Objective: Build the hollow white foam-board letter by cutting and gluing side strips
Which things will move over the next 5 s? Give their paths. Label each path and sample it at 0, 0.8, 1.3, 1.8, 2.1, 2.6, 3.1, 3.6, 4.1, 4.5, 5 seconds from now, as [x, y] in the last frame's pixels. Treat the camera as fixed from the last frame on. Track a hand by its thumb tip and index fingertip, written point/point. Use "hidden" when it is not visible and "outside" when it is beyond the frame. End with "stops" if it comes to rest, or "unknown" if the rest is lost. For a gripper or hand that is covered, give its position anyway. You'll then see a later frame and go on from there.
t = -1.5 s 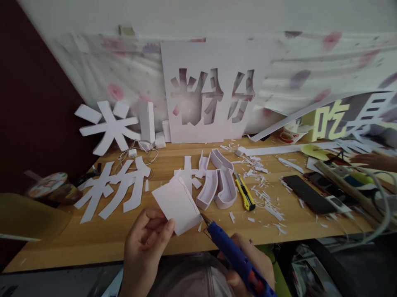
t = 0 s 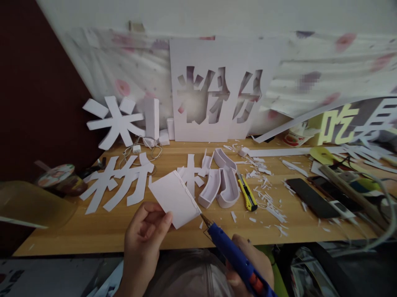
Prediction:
blue hot glue gun: [236, 257] [236, 252] [291, 184] [281, 188] stops
rectangular white foam-board side strip: [176, 199] [181, 201] [175, 182] [183, 186] [184, 185] [185, 183] stops
left hand: [171, 213]/[158, 213] [175, 209]/[167, 206] [170, 188]/[163, 186] [178, 187]/[177, 186] [179, 189]/[180, 186] [180, 187]/[182, 185] [181, 187]/[182, 184] [184, 189]/[184, 187] [185, 187]/[185, 187] [187, 187]/[185, 188] [184, 194]/[185, 179]
right hand: [229, 284]/[232, 269] [224, 263]/[230, 260] [279, 179]/[278, 189] unknown

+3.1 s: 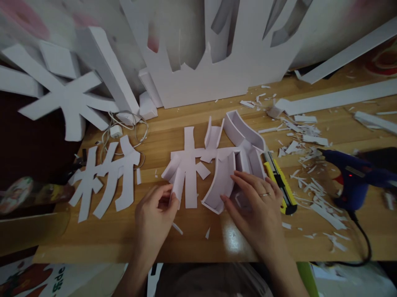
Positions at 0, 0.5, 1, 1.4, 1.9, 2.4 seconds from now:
left hand: [172, 194]/[174, 188] [176, 197]/[178, 191] [178, 194]/[180, 190] [181, 193]/[180, 191] [179, 201]/[178, 178] [194, 204]/[175, 178]
right hand: [226, 193]/[231, 177] [228, 192]/[226, 183] [228, 193]/[225, 184] [227, 193]/[226, 184] [227, 194]/[225, 185] [227, 195]/[226, 188]

